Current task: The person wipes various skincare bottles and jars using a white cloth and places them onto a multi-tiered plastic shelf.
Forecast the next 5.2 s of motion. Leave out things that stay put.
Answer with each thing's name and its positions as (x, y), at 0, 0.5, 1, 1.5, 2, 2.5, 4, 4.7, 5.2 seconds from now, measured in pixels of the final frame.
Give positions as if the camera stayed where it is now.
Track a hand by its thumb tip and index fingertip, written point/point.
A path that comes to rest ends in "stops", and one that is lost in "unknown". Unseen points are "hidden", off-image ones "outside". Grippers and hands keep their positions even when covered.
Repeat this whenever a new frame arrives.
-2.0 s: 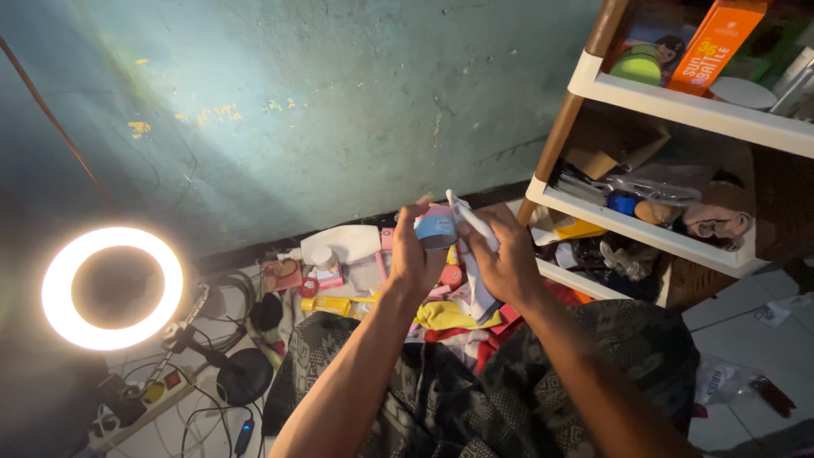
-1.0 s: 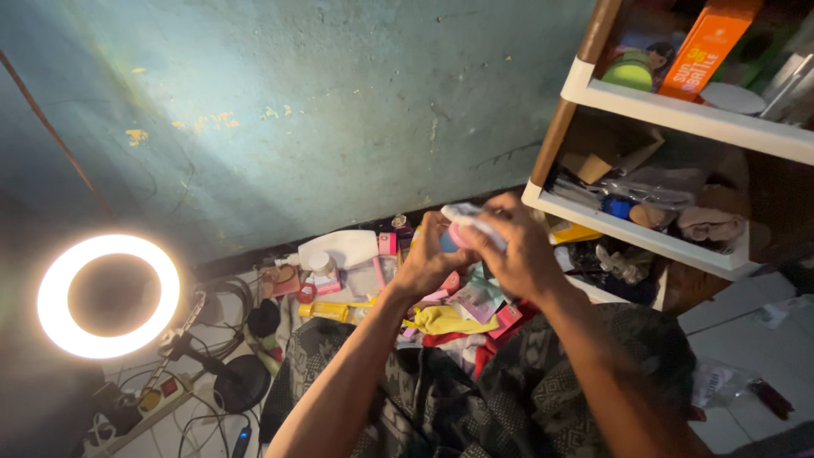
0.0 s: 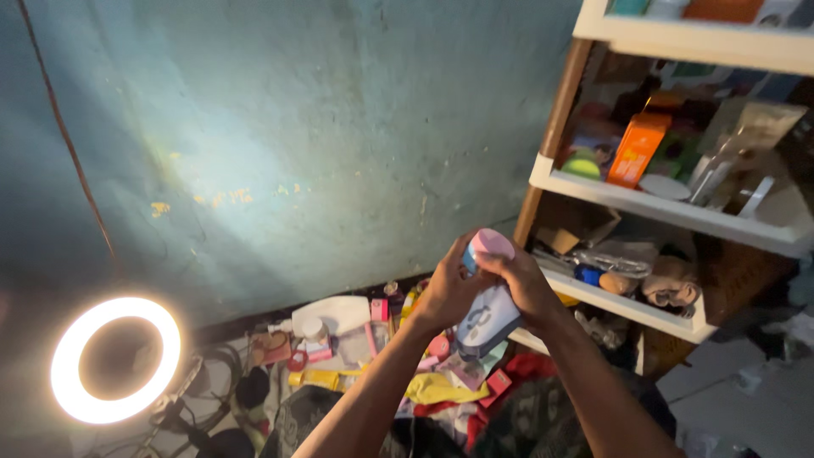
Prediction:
white patterned cloth: (485, 318) (488, 236) (632, 125) (680, 93) (670, 112) (673, 112) (426, 350) (416, 396) (418, 392)
blue jar with pale pink lid: (487, 251) (599, 160) outside outside outside hidden hidden hidden hidden
left hand: (496, 276)/(484, 234) (502, 201)/(488, 147) (732, 47)/(715, 6) (776, 52)/(794, 10) (765, 48)/(770, 27) (780, 52)/(785, 15) (420, 288)/(426, 301) (371, 378)/(371, 371) (358, 390)/(348, 374)
right hand: (483, 255)/(475, 249) (584, 171)/(579, 163) outside outside outside outside (418, 329)/(418, 305) (416, 383)/(411, 387) (417, 378)/(412, 383)

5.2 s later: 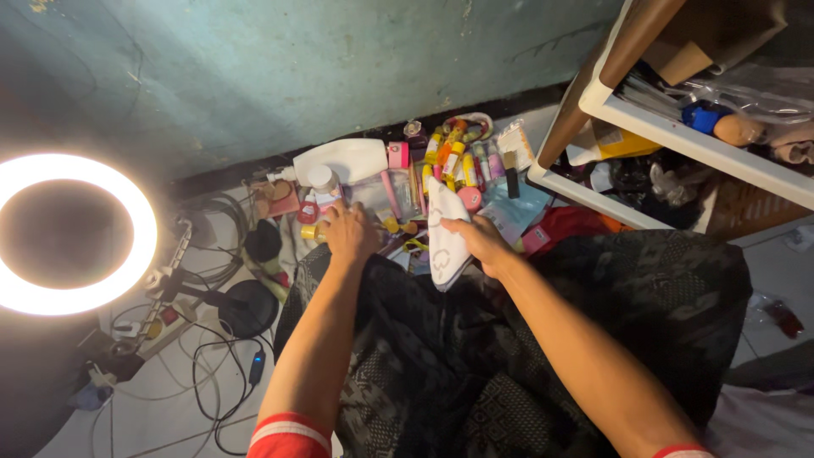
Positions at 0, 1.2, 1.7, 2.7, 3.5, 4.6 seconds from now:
white patterned cloth: (445, 237) (450, 227) (453, 222) (488, 178) (524, 180) (524, 207)
amber bottle with yellow cap: (315, 232) (314, 225) (389, 209) (480, 188) (512, 187) (517, 175)
left hand: (371, 229)/(358, 211) (364, 223)/(344, 215) (395, 217)/(379, 190) (441, 161)/(465, 151) (480, 153)/(482, 149) (469, 159)/(496, 154)
right hand: (446, 222)/(437, 225) (450, 214)/(444, 215) (456, 211)/(450, 208) (488, 194)/(494, 171) (520, 168)/(533, 159) (534, 216)/(523, 182)

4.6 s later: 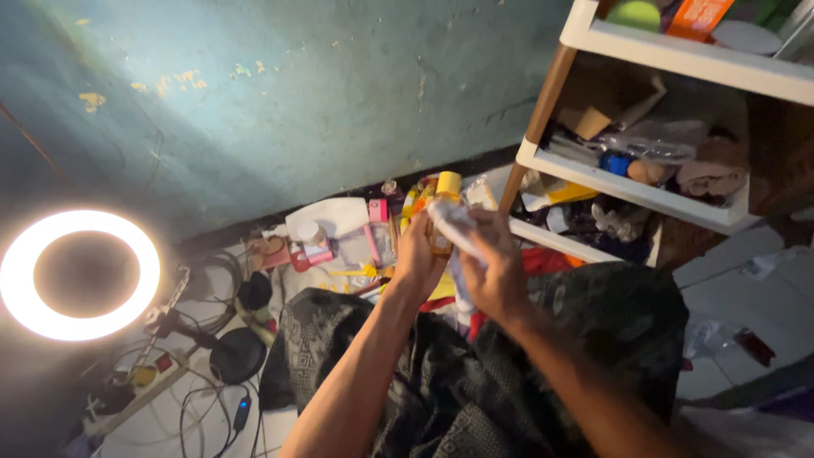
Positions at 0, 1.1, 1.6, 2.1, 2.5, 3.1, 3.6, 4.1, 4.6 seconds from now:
white patterned cloth: (457, 238) (474, 241) (481, 235) (450, 258) (476, 249) (477, 242) (490, 245) (484, 245) (455, 247)
amber bottle with yellow cap: (444, 214) (441, 233) (444, 231) (426, 216) (440, 225) (446, 226) (445, 225) (449, 234) (440, 214)
left hand: (425, 210)/(447, 206) (426, 206)/(450, 208) (424, 207)/(453, 209) (405, 198)/(435, 199) (437, 204)/(447, 205) (429, 204)/(450, 200) (422, 200)/(455, 202) (440, 206)/(462, 208) (420, 193)/(437, 193)
right hand: (466, 245)/(453, 220) (482, 226)/(467, 198) (480, 217)/(474, 196) (455, 268)/(438, 241) (475, 236)/(465, 211) (476, 234)/(471, 200) (490, 223)/(487, 202) (483, 229)/(477, 207) (465, 257)/(449, 231)

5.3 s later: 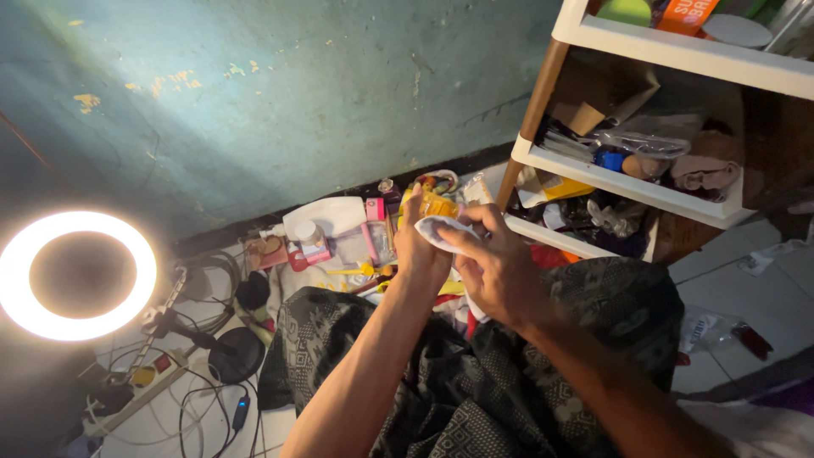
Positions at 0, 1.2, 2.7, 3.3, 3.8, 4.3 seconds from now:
white patterned cloth: (449, 238) (475, 291) outside outside outside outside
amber bottle with yellow cap: (436, 209) (464, 213) outside hidden hidden outside
left hand: (414, 191)/(430, 187) (452, 185)/(469, 190) outside outside outside outside
right hand: (460, 253)/(441, 227) (469, 207)/(457, 223) outside unknown

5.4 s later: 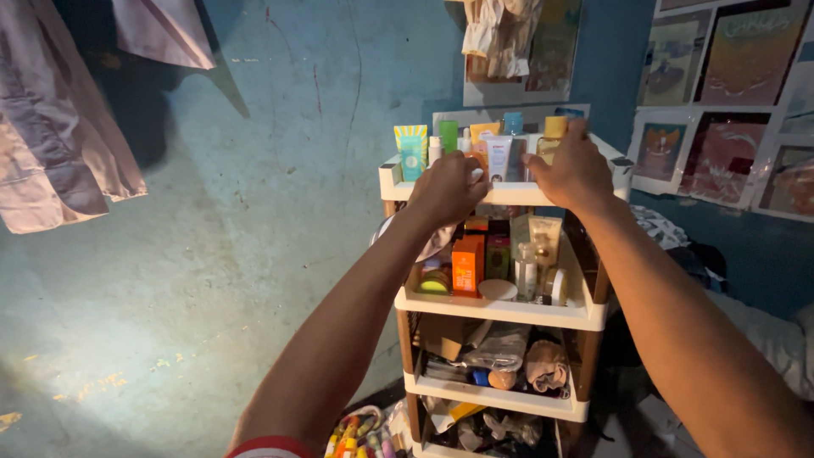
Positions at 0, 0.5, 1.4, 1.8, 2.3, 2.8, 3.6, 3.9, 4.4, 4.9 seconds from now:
white patterned cloth: (430, 238) (435, 241) (433, 241) (432, 242) (430, 243) (387, 297) (297, 380) (292, 396) (293, 417) (310, 442)
amber bottle with yellow cap: (552, 145) (547, 153) (543, 151) (545, 149) (547, 147) (548, 163) (548, 163) (548, 163) (548, 163) hidden
left hand: (487, 183)/(478, 179) (485, 186)/(480, 181) (485, 184)/(477, 178) (484, 184)/(479, 179) (481, 181)/(475, 183) (419, 230)/(416, 216) (312, 300)/(317, 300) (305, 314)/(310, 315) (290, 333)/(297, 332) (271, 370)/(286, 369)
right hand: (527, 160)/(571, 128) (522, 172)/(570, 124) (518, 170)/(565, 131) (521, 169)/(570, 123) (522, 173)/(573, 121) (498, 221)/(521, 198) (405, 296)/(407, 288) (397, 306)/(398, 301) (362, 339)/(359, 341) (300, 413)/(299, 393)

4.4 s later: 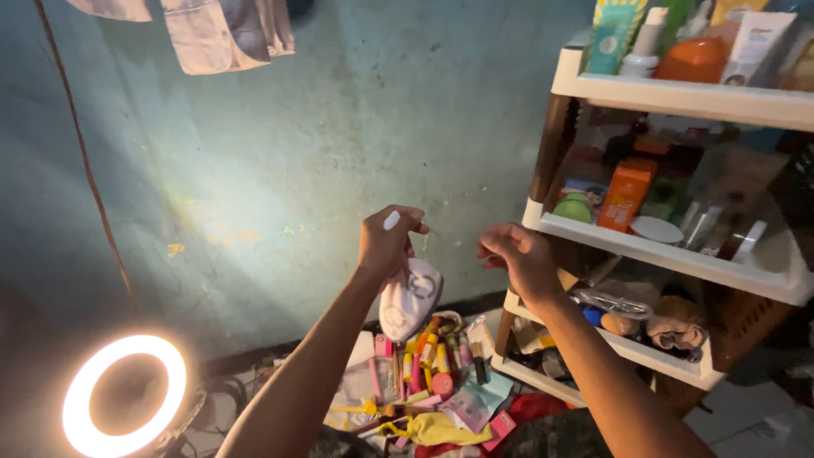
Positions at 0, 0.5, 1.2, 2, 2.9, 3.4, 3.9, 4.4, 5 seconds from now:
white patterned cloth: (408, 293) (416, 319) (419, 368) (421, 393) (424, 380) (445, 364) (445, 364) (467, 332) (477, 331)
pink jar with magenta lid: (383, 345) (383, 345) (383, 345) (383, 345) (402, 347) (413, 348) (426, 349) (444, 350) (451, 335)
left hand: (417, 215)/(422, 215) (387, 248)/(399, 250) (396, 319)/(396, 321) (377, 394)/(372, 387) (400, 351)/(398, 343) (426, 366)/(413, 343) (447, 378)/(436, 350) (456, 367)/(441, 319) (436, 328)/(453, 316)
right hand: (489, 237)/(482, 239) (414, 291)/(410, 275) (407, 353)/(398, 346) (414, 365)/(409, 379) (422, 362)/(420, 368) (440, 355)/(440, 350) (444, 370)/(443, 353) (466, 339)/(458, 323) (474, 338)/(470, 323)

